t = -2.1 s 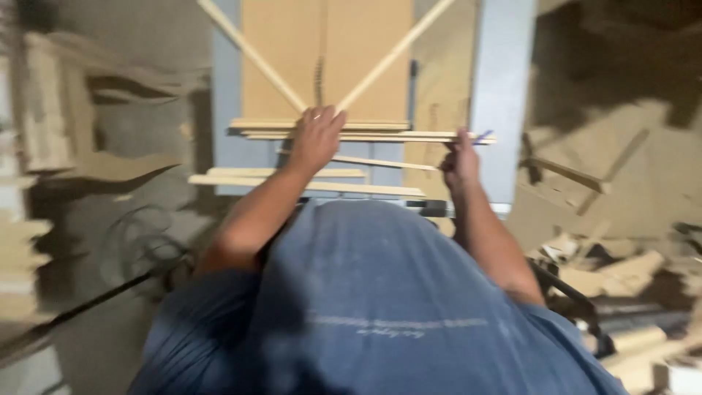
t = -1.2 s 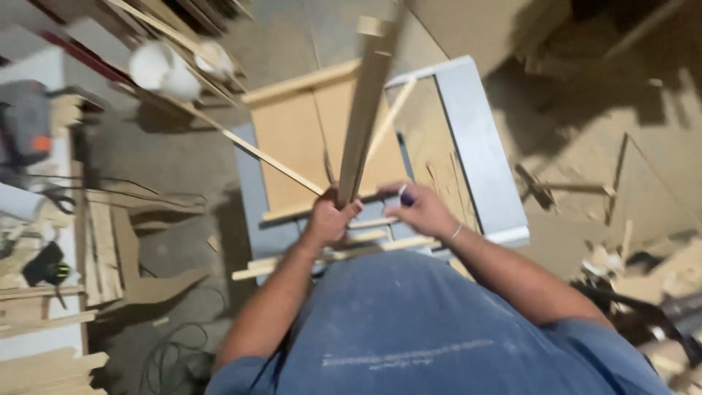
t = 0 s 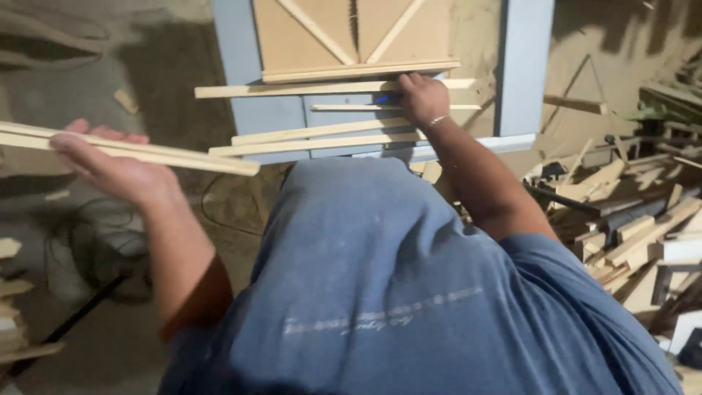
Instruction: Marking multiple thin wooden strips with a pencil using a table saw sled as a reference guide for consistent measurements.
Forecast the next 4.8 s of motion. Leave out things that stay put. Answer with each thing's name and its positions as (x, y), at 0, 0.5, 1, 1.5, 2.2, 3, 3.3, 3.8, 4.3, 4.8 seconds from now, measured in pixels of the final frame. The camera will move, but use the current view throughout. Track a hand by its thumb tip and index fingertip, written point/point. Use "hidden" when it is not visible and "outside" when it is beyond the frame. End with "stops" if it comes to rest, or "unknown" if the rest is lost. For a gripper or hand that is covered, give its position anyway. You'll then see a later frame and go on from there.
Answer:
blue pencil: (384, 100) (389, 96) (497, 78) (481, 63) (478, 62) (451, 66) (459, 69) (454, 79) (453, 81) (457, 74)
thin mitered wooden strip: (335, 88) (339, 86) (367, 86) (372, 81) (372, 75) (374, 75) (353, 85) (346, 83) (365, 79) (366, 78)
long pale wooden strip: (110, 147) (315, 87) (337, 86) (362, 84) (364, 81) (368, 80) (348, 88) (339, 86) (358, 80) (360, 79)
left hand: (55, 145)/(83, 129) (290, 110)/(278, 106) (327, 78)/(322, 91) (359, 77)/(350, 85) (351, 87)/(349, 56) (365, 77)/(347, 53) (338, 96)/(333, 64) (341, 90)/(332, 67) (335, 89)/(331, 63) (330, 90)/(325, 62)
right hand: (404, 95)/(405, 89) (400, 96)/(400, 82) (485, 82)/(478, 78) (471, 68)/(462, 69) (466, 69)/(459, 65) (443, 72)/(441, 73) (447, 76)/(448, 72) (440, 84)/(439, 89) (447, 87)/(437, 81) (452, 79)/(442, 71)

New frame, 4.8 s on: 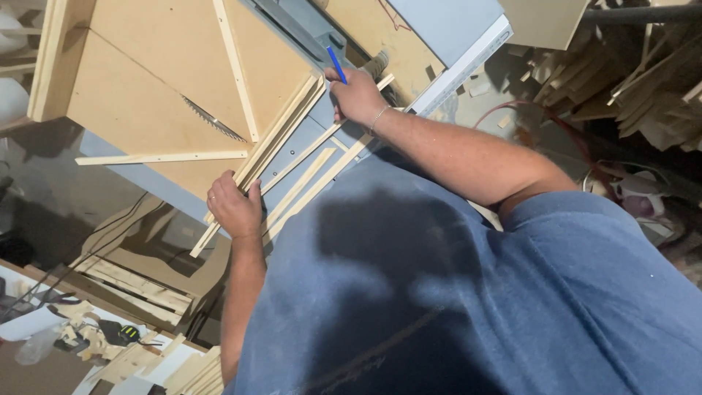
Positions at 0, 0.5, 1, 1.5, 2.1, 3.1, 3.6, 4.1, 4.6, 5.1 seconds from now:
blue pencil: (338, 66) (335, 69) (329, 73) (338, 76) (340, 83) (338, 89) stops
right hand: (334, 83)/(323, 75) (333, 85)/(324, 77) (329, 85)/(321, 82) (334, 96)/(326, 93) (332, 100)/(325, 98) stops

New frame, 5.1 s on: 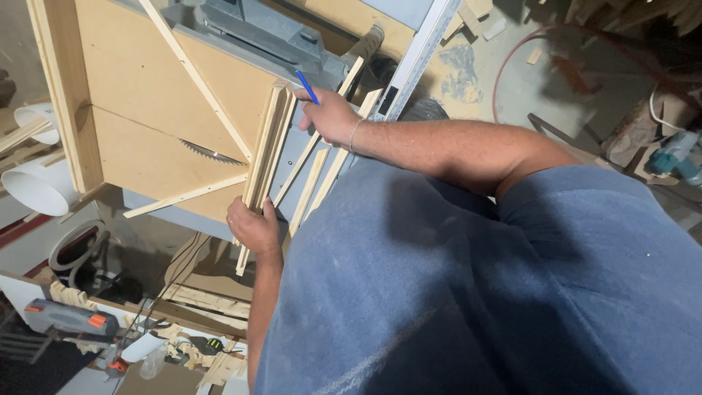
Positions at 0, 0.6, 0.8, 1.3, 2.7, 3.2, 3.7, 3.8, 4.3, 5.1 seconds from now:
blue pencil: (307, 88) (306, 86) (305, 83) (306, 84) (221, 297) (237, 268) (240, 276) (246, 264) (238, 274) (195, 289)
thin mitered wooden strip: (265, 181) (265, 181) (267, 180) (268, 179) (270, 181) (258, 236) (258, 240) (259, 233) (258, 243) (271, 170)
long pale wooden strip: (264, 187) (264, 187) (267, 185) (267, 184) (262, 218) (252, 273) (252, 277) (254, 270) (253, 279) (263, 206)
left hand: (268, 202)/(243, 199) (267, 201)/(243, 199) (268, 201)/(243, 198) (269, 201)/(245, 197) (278, 172)/(258, 164) (272, 203)/(252, 195) (276, 201)/(251, 194) (276, 200)/(250, 192) (272, 211)/(248, 200) (273, 158)/(266, 156)
right hand: (307, 103)/(298, 97) (306, 101)/(298, 95) (307, 101)/(297, 94) (308, 101)/(301, 95) (234, 295)/(235, 296) (244, 267)/(242, 264) (246, 276)/(241, 272) (250, 262)/(246, 262) (241, 273)/(239, 272) (204, 286)/(205, 289)

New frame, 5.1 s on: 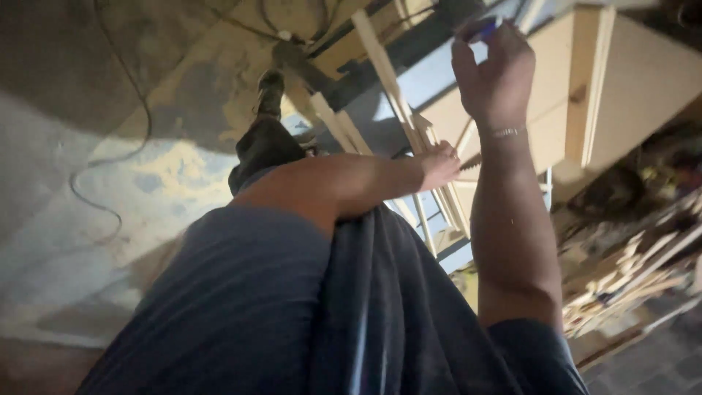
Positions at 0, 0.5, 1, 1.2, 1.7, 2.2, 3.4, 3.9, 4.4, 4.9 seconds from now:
blue pencil: (483, 31) (494, 249) (465, 231) (473, 247) (499, 245) (448, 263) (415, 265) (460, 265) (488, 279) (469, 261)
thin mitered wooden strip: (412, 129) (459, 164) (416, 155) (421, 176) (466, 172) (410, 177) (423, 224) (433, 225) (455, 106) (418, 175)
long pale wooden strip: (408, 121) (408, 117) (392, 120) (395, 141) (441, 133) stops
left hand: (438, 174)/(440, 166) (436, 155)/(445, 153) (383, 96)/(384, 76) (393, 133)/(394, 114) (446, 113)/(452, 95) (403, 160)/(401, 153) (392, 175)/(403, 168) (405, 195)/(411, 185) (484, 217)/(483, 209) (409, 131)/(397, 121)
right hand: (466, 40)/(464, 39) (490, 247)/(493, 246) (456, 229)/(453, 232) (462, 242)/(464, 238) (489, 238)/(488, 238) (445, 260)/(446, 255) (422, 266)/(423, 263) (457, 263)/(466, 269) (479, 273)/(501, 267) (461, 256)/(455, 257)

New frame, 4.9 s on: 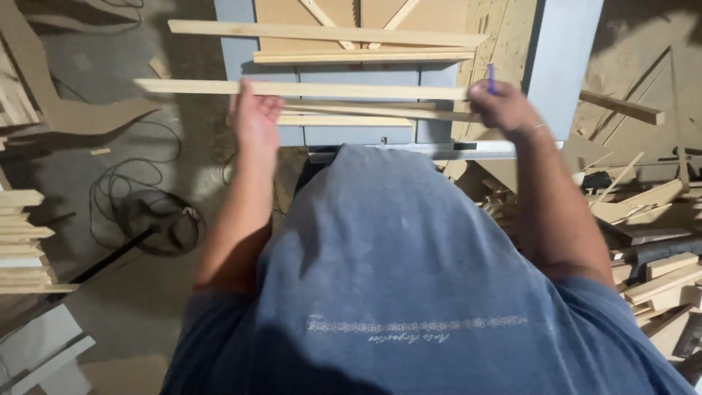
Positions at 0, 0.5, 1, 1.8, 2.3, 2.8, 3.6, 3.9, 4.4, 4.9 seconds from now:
blue pencil: (491, 80) (528, 63) (538, 105) (507, 67) (514, 68) (517, 60) (495, 76) (362, 111) (360, 105) (372, 98)
thin mitered wooden strip: (307, 90) (364, 77) (353, 76) (337, 75) (334, 71) (343, 70) (364, 70) (365, 67) (341, 70) (329, 71)
long mitered wooden strip: (378, 110) (382, 114) (378, 107) (350, 80) (346, 78) (358, 76) (389, 76) (380, 72) (367, 74) (370, 70)
left hand: (243, 82)/(247, 85) (308, 109)/(299, 99) (332, 104)/(337, 107) (259, 78)/(228, 59) (245, 79)/(216, 64) (255, 76)/(227, 65) (285, 76)/(262, 68) (284, 76)/(262, 69) (265, 76)/(258, 72) (270, 72)/(267, 72)
right hand: (472, 87)/(470, 97) (514, 64)/(505, 66) (524, 110)/(517, 117) (485, 75)/(489, 75) (489, 70)/(501, 63) (499, 65)/(499, 65) (490, 83)/(482, 85) (371, 105)/(352, 86) (361, 105)/(351, 82) (373, 99)/(359, 79)

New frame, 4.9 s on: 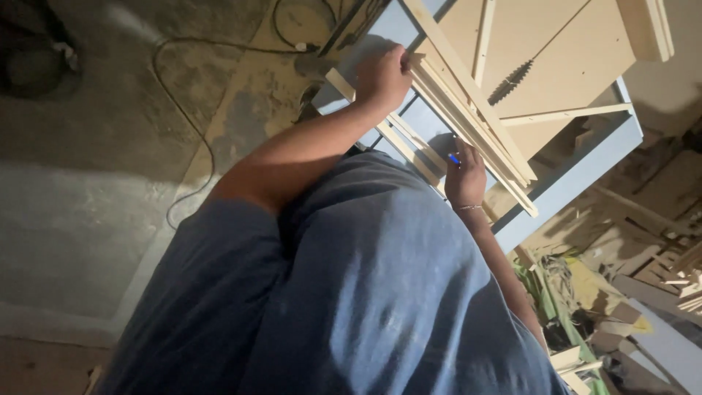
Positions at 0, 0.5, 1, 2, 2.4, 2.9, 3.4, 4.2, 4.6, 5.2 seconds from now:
blue pencil: (454, 160) (459, 159) (458, 158) (445, 147) (444, 146) (442, 147) (444, 150) (406, 79) (399, 66) (397, 64)
thin mitered wooden strip: (474, 134) (470, 133) (471, 134) (470, 135) (482, 136) (481, 143) (467, 141) (445, 139) (435, 139) (438, 137)
long mitered wooden strip: (475, 144) (473, 143) (473, 144) (472, 145) (478, 144) (478, 150) (469, 150) (453, 148) (444, 145) (447, 144)
left hand: (409, 73)/(408, 72) (412, 72)/(405, 67) (412, 73)/(407, 65) (414, 73)/(409, 67) (413, 79)/(412, 75) (436, 125)/(423, 134) (446, 124)/(439, 124) (450, 121)/(445, 116) (419, 124)/(432, 118) (424, 120)/(434, 119)
right hand: (454, 161)/(457, 138) (456, 159)/(459, 139) (456, 156)/(461, 133) (456, 151)/(454, 127) (456, 149)/(459, 132) (454, 151)/(457, 129) (459, 156)/(452, 151) (412, 74)/(400, 68) (410, 75)/(395, 63) (410, 74)/(397, 58)

